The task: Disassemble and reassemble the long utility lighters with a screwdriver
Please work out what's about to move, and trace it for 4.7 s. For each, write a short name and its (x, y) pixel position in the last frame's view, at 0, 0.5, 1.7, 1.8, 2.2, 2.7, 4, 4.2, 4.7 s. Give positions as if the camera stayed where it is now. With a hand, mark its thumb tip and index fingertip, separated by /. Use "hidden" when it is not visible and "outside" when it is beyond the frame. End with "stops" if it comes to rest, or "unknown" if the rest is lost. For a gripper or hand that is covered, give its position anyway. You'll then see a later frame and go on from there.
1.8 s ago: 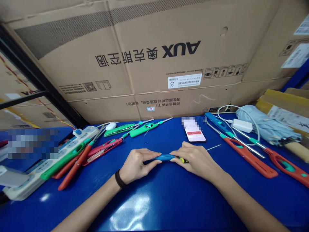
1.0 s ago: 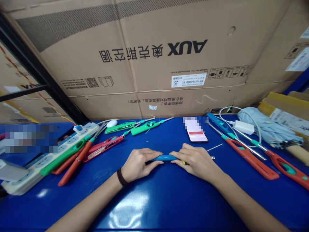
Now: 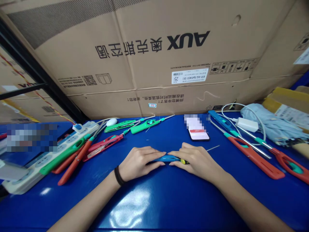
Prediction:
blue long utility lighter with green collar: (167, 158) (168, 159) (169, 162) (168, 162) (168, 161) (167, 161) (164, 163) stops
left hand: (163, 164)/(168, 155) (164, 163)/(168, 157) (163, 161)/(160, 164) (163, 162)/(161, 163) (159, 163)/(166, 160) unknown
right hand: (172, 163)/(168, 155) (173, 163)/(170, 158) (171, 166)/(170, 161) (170, 166)/(170, 162) (170, 166)/(166, 159) (169, 167)/(167, 162) (170, 167)/(172, 168) (170, 167)/(173, 168) (169, 168)/(170, 166)

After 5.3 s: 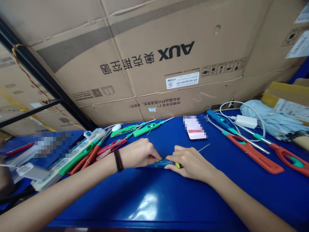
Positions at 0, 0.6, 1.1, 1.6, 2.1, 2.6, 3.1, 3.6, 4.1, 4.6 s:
blue long utility lighter with green collar: (162, 164) (162, 163) (162, 165) (161, 165) (161, 164) (159, 164) (159, 164) (158, 167) (157, 169) (158, 165)
screwdriver with black and yellow handle: (179, 166) (179, 165) (179, 164) (178, 167) (179, 167) (179, 167) (179, 167) (177, 170) (175, 176) (177, 171)
left hand: (156, 160)/(160, 165) (156, 161)/(162, 163) (154, 163)/(151, 167) (154, 163)/(161, 168) (156, 168)/(161, 162) (154, 168)/(158, 158) (151, 169)/(156, 163) (153, 172)/(152, 165) (149, 169)/(150, 170) (152, 171)/(155, 163)

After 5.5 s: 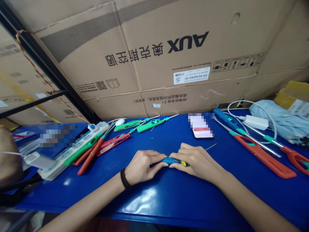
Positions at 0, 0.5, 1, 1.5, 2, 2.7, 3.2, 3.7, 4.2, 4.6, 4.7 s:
blue long utility lighter with green collar: (169, 160) (169, 162) (168, 162) (170, 158) (171, 159) (170, 159) (169, 160) (173, 155) (159, 154) (155, 142) (155, 141)
screwdriver with black and yellow handle: (184, 164) (187, 162) (184, 162) (184, 164) (185, 164) (185, 159) (182, 166) (187, 156) (195, 133) (176, 160) (204, 162)
left hand: (167, 164)/(170, 159) (164, 167)/(169, 160) (162, 166)/(167, 159) (168, 164)/(172, 155) (169, 163)/(173, 157) (166, 163)/(172, 156) (168, 164)/(171, 158) (172, 157)/(172, 159) (168, 144)/(170, 152) (154, 132)/(159, 132) (153, 130)/(158, 130)
right hand: (172, 165)/(171, 159) (178, 168)/(168, 155) (174, 168)/(173, 160) (174, 161)/(173, 157) (174, 163)/(174, 159) (174, 163)/(174, 155) (174, 162)/(177, 163) (177, 158)/(176, 154) (177, 136)/(184, 134) (167, 159)/(171, 158) (163, 150)/(165, 150)

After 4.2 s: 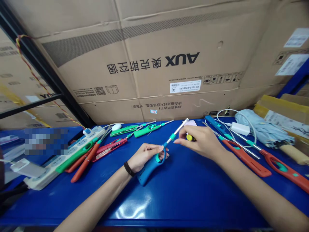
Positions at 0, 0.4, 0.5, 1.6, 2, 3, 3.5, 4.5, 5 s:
blue long utility lighter with green collar: (157, 159) (153, 147) (153, 145) (158, 142) (156, 144) (151, 141) (149, 145) (152, 146) (156, 145)
screwdriver with black and yellow handle: (190, 138) (173, 163) (188, 158) stops
left hand: (165, 148)/(167, 156) (152, 137)/(157, 137) (151, 135)/(156, 136) (157, 141)/(161, 137) (157, 146)/(158, 141) (155, 147)/(154, 141) (155, 151)/(152, 148) (156, 150)/(157, 147) (154, 147)/(156, 142)
right hand: (174, 140)/(180, 139) (164, 163)/(168, 162) (161, 154)/(162, 154) (163, 145)/(159, 141) (163, 147)/(159, 143) (162, 149)/(161, 144) (160, 155)/(162, 149) (159, 155)/(165, 156) (159, 152)/(161, 153)

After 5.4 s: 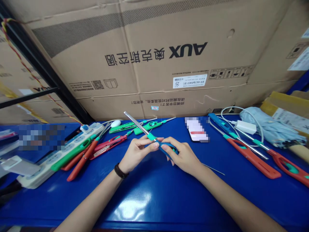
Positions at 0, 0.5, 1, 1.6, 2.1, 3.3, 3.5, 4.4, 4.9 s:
blue long utility lighter with green collar: (160, 144) (160, 145) (161, 146) (159, 155) (160, 164) (157, 146) (156, 147) stops
left hand: (159, 146)/(162, 145) (160, 147)/(161, 142) (161, 147)/(160, 145) (160, 144)/(151, 155) (159, 146)/(150, 162) (140, 125)/(151, 131) (142, 126)/(148, 125) (152, 135)/(151, 133) (152, 138)/(147, 136)
right hand: (162, 146)/(159, 144) (161, 147)/(160, 149) (160, 149)/(159, 151) (156, 154)/(159, 158) (156, 156)/(164, 167) (159, 145)/(156, 154) (157, 149)/(156, 155) (158, 150)/(159, 153) (158, 152)/(159, 155)

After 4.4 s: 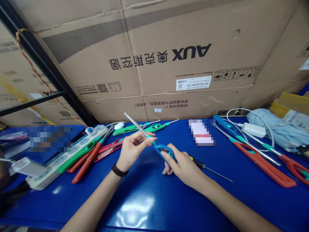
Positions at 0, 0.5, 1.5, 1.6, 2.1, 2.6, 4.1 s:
blue long utility lighter with green collar: (159, 148) (158, 150) (160, 149) (160, 149) (168, 158) (167, 157) (166, 155)
left hand: (155, 139)/(154, 136) (155, 141)/(150, 139) (153, 137)/(153, 136) (154, 137)/(154, 136) (163, 144)/(165, 142) (162, 143)/(162, 144) (161, 143)/(165, 142)

